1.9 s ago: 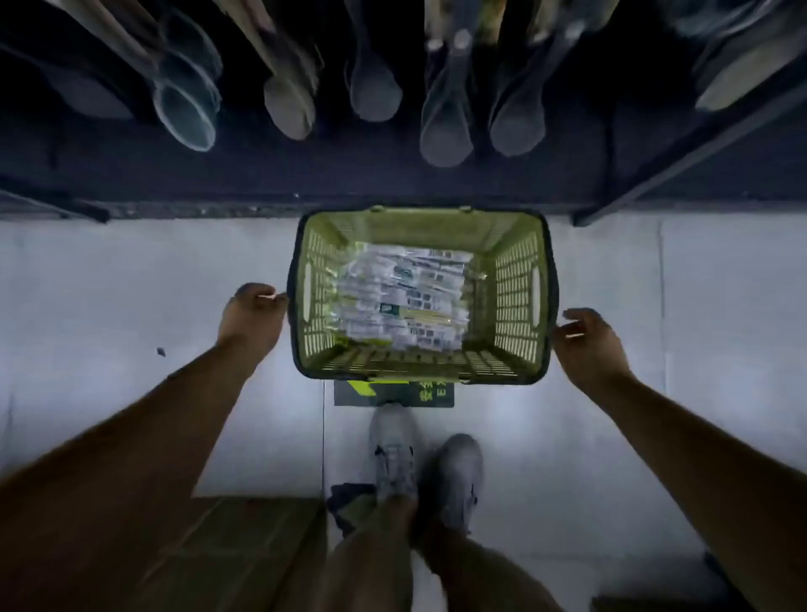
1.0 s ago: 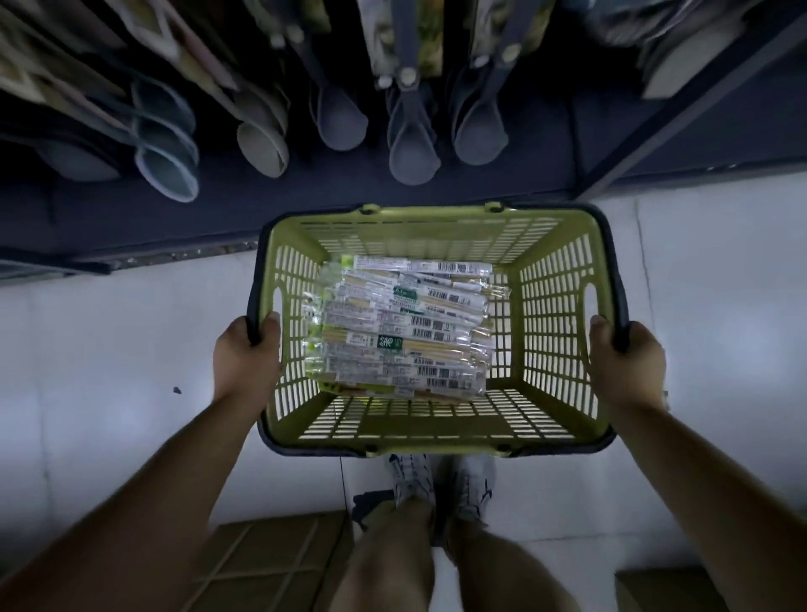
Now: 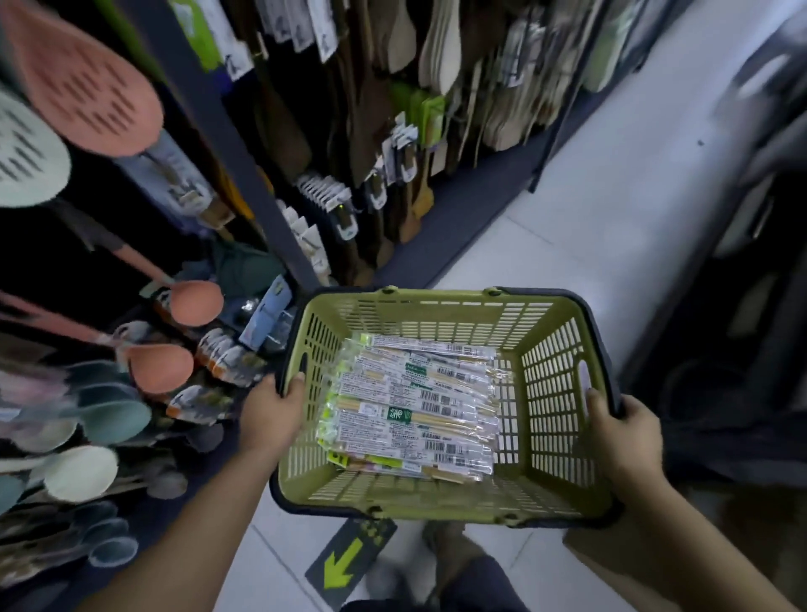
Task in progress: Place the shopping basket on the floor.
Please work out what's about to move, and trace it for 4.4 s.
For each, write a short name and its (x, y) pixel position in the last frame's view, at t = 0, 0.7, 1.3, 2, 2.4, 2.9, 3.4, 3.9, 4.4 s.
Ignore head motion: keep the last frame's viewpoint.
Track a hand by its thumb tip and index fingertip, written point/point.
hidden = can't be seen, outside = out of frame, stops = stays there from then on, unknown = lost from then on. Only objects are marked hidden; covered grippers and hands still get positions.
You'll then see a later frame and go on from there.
green shopping basket: (446, 406) (561, 259) (644, 152) (713, 57) (742, 27) outside outside outside outside
left hand: (299, 372)/(298, 390) (459, 196)/(450, 211) (566, 84)/(549, 100) (646, 1)/(643, 4) outside outside outside outside outside
right hand: (594, 389)/(589, 403) (701, 273)/(692, 289) (772, 157)/(761, 174) outside outside outside outside outside outside

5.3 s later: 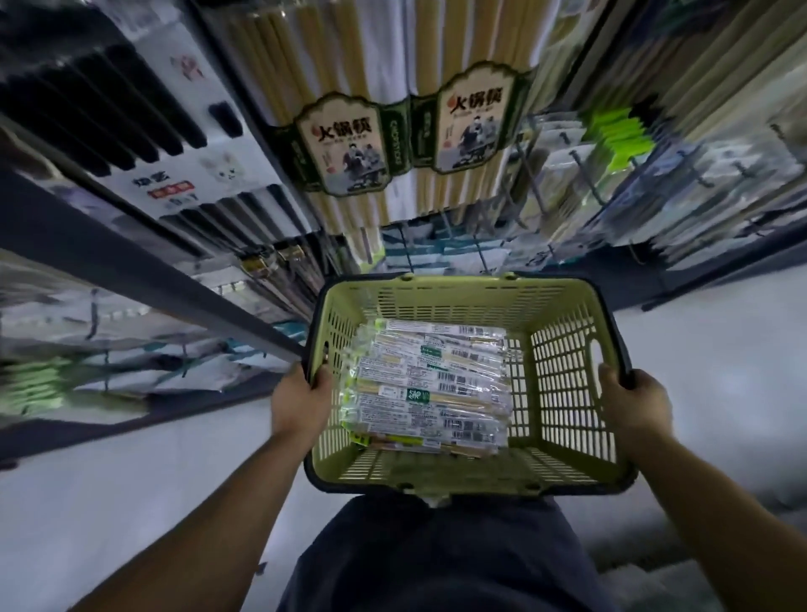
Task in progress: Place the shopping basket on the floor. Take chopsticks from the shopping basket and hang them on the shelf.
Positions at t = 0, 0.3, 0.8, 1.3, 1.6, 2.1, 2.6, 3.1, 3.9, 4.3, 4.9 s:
green shopping basket: (467, 385) (466, 393) (463, 401) (457, 395) (456, 388) stops
bunch of chopstick packs: hidden hidden hidden hidden hidden hidden (436, 404) (435, 399) (412, 398) (387, 403) (385, 402)
wrapped chopstick pack: hidden hidden hidden hidden hidden hidden hidden hidden (445, 389) (426, 396) hidden
left hand: (322, 365)/(316, 378) (336, 396)/(335, 410) (371, 414)/(373, 426) (385, 404)/(387, 413) (387, 404)/(386, 410) (389, 403)/(382, 407) (390, 400)/(384, 406) (391, 401)/(383, 406) (410, 393)/(413, 394) (382, 394)/(385, 398) (384, 392)/(384, 394)
right hand: (607, 369)/(606, 391) (583, 353)/(588, 375) (543, 363)/(550, 371) (517, 367)/(524, 375) (517, 370)/(529, 371) (464, 398)/(462, 394) (437, 403)/(435, 390) (440, 392)/(438, 387) (433, 399)/(435, 401) (439, 386)/(434, 371) (431, 400)/(429, 395)

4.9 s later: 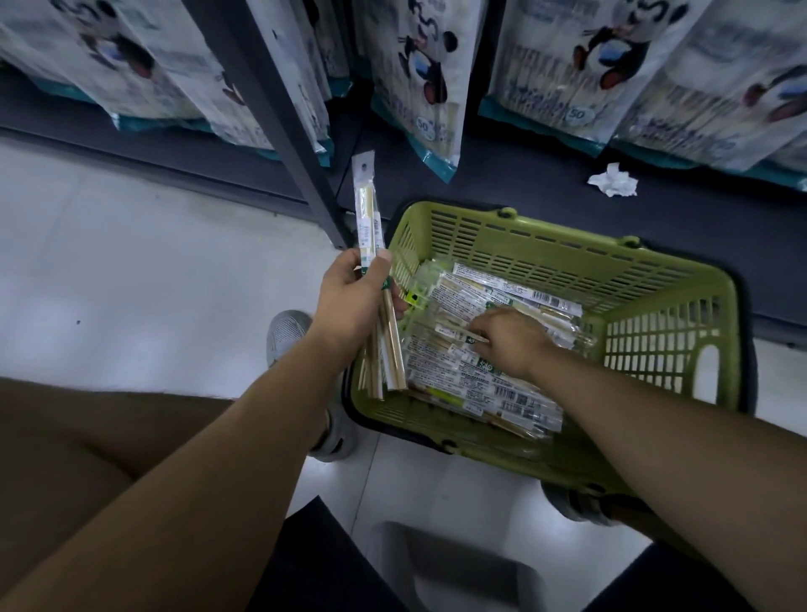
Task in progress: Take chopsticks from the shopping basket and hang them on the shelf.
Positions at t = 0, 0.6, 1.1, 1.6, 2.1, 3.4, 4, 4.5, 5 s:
bunch of chopstick packs: (377, 278) (417, 303) (383, 289) (382, 289) (414, 297) (398, 279) (422, 285) (500, 258) outside
wrapped chopstick pack: (485, 343) (427, 296) hidden hidden hidden hidden hidden hidden hidden
wrapped chopstick packs: hidden hidden (497, 361) (489, 361) (469, 274) hidden hidden hidden hidden
wrapped chopstick pack: hidden hidden hidden hidden hidden (496, 338) (555, 300) (543, 304) outside
left hand: (384, 252)/(384, 261) (428, 281)/(432, 285) (394, 272)/(388, 274) (393, 271)/(388, 275) (436, 280)/(437, 269) (412, 291)/(399, 258) (435, 296)/(435, 270) (562, 259)/(538, 197) unknown
right hand: (470, 342)/(470, 333) (446, 284)/(437, 282) (464, 381)/(476, 346) (467, 366)/(474, 351) (460, 282)/(461, 270) (494, 341)/(498, 337) (541, 286)/(546, 293) (542, 253)/(561, 263) unknown

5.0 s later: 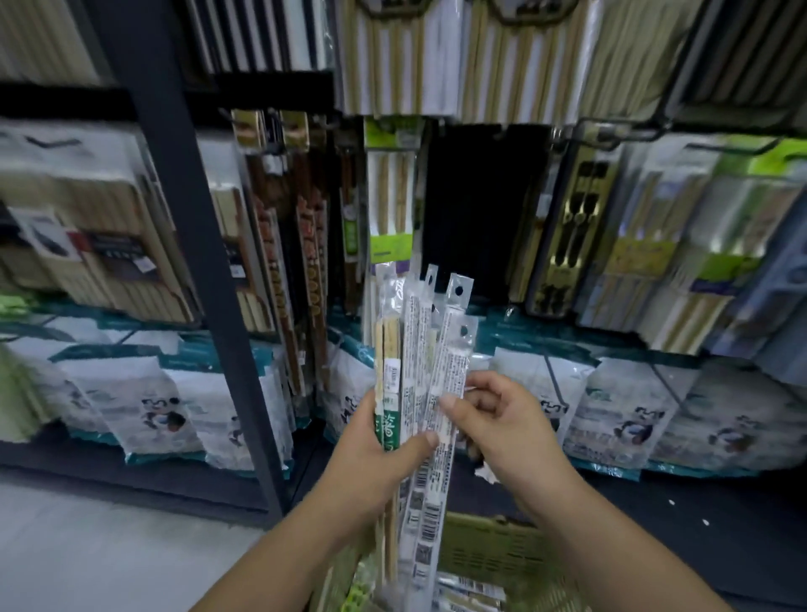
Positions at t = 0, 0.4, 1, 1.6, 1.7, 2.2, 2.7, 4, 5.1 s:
bunch of chopstick packs: (406, 423) (383, 312) (354, 269) (358, 261) (358, 264) (362, 274) (359, 273) (367, 273) (358, 273)
wrapped chopstick pack: (440, 461) (421, 343) (424, 257) (429, 252) (428, 253) hidden hidden hidden hidden
wrapped chopstick pack: (432, 410) (415, 300) (388, 260) (393, 255) (393, 257) (407, 265) (428, 268) (421, 243) hidden
wrapped chopstick pack: hidden hidden hidden hidden hidden hidden hidden (375, 233) (417, 238)
left hand: (439, 435)/(423, 388) (420, 320)/(381, 270) (393, 281)/(357, 233) (397, 282)/(373, 243) (397, 282)/(377, 243) (411, 285)/(387, 237) (397, 283)/(381, 236) (395, 279)/(388, 255) (390, 277)/(381, 254)
right hand: (441, 394)/(451, 380) (439, 242)/(437, 248) (447, 139)/(432, 161) (448, 144)/(439, 177) (448, 143)/(438, 176) (431, 152)/(415, 177) (443, 148)/(431, 174) (413, 170)/(394, 188) (448, 147)/(443, 185)

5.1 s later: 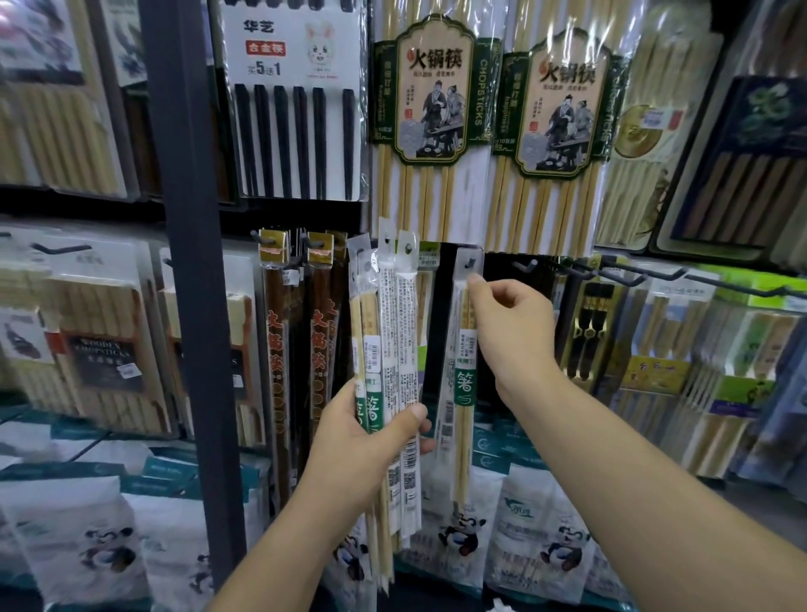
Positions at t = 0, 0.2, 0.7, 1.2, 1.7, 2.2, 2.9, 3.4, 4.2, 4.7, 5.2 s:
bunch of chopstick packs: (385, 401) (388, 403) (388, 403) (383, 401) (382, 403) (391, 404) (369, 401) (365, 400) (365, 401) (381, 407) (371, 404)
wrapped chopstick pack: (465, 379) (451, 358) (453, 371) (453, 371) hidden hidden hidden hidden hidden hidden hidden
wrapped chopstick pack: (409, 385) (414, 384) (434, 393) (465, 407) (464, 365) (456, 379) hidden hidden hidden hidden hidden
wrapped chopstick pack: hidden hidden hidden hidden hidden (423, 385) (441, 392) (457, 383) (465, 376) (456, 388) hidden
wrapped chopstick pack: hidden hidden hidden hidden hidden (409, 376) (410, 375) (404, 374) (406, 374) (427, 380) (444, 385)
left hand: (418, 405)/(412, 383) (430, 409)/(416, 383) (440, 411)/(409, 370) (423, 412)/(411, 390) (425, 406)/(410, 377) (441, 418)/(419, 377) (411, 392)/(408, 373) (398, 394)/(396, 385) (401, 393)/(399, 381) (421, 397)/(418, 386) (405, 391)/(401, 396)
right hand: (475, 273)/(471, 308) (477, 281)/(474, 307) (449, 295)/(442, 299) (479, 274)/(467, 284) (480, 275)/(474, 302) (423, 305)/(422, 320) (474, 286)/(459, 298) (476, 268)/(465, 299) (476, 271)/(467, 300) (465, 287)/(450, 312) (478, 261)/(466, 294)

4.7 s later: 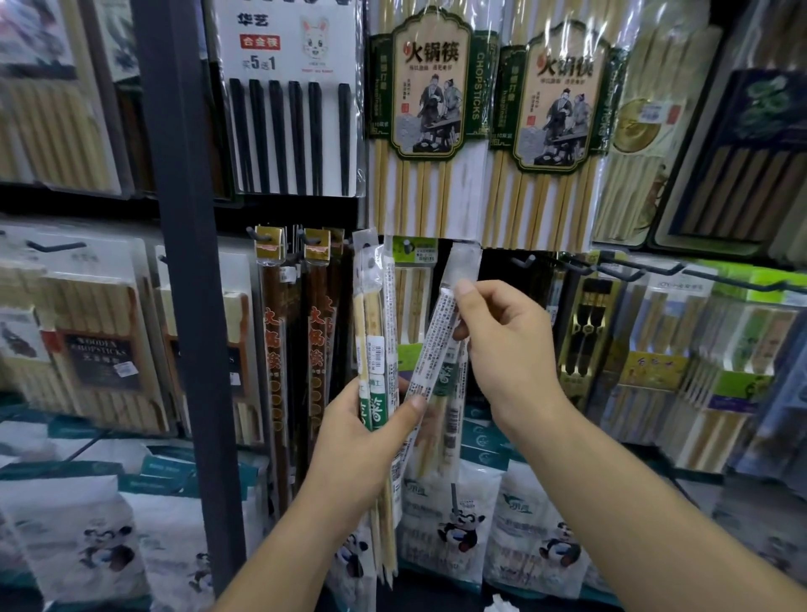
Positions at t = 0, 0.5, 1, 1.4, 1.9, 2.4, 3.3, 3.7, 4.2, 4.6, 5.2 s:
bunch of chopstick packs: (378, 404) (369, 401) (370, 403) (390, 406) (383, 406) (364, 396) (375, 399) (389, 405) (367, 397) (373, 403) (385, 412)
wrapped chopstick pack: (425, 376) (441, 381) (465, 365) (455, 377) (455, 377) hidden hidden hidden hidden hidden hidden
wrapped chopstick pack: hidden hidden hidden (420, 359) (436, 376) (450, 383) (457, 365) (453, 370) (453, 370) hidden hidden
wrapped chopstick pack: hidden hidden hidden hidden (405, 395) (383, 389) (400, 392) (417, 393) (443, 374) (452, 374) (446, 369)
wrapped chopstick pack: hidden hidden hidden hidden hidden (367, 358) (382, 361) (402, 361) (381, 359) (387, 362) (414, 362)
left hand: (419, 394)/(415, 382) (402, 388)/(399, 393) (400, 378)/(399, 383) (415, 388)/(420, 373) (411, 386)/(402, 352) (386, 378)/(394, 377) (409, 386)/(406, 370) (428, 399)/(422, 378) (395, 377)/(402, 379) (404, 378)/(406, 385) (408, 381)/(420, 369)
right hand: (463, 283)/(447, 308) (476, 257)/(463, 290) (477, 272)/(476, 296) (435, 277)/(432, 290) (465, 275)/(457, 295) (477, 262)/(458, 296) (476, 284)/(477, 315) (435, 303)/(429, 320) (482, 255)/(464, 282) (483, 257)/(474, 292) (443, 295)/(432, 314)

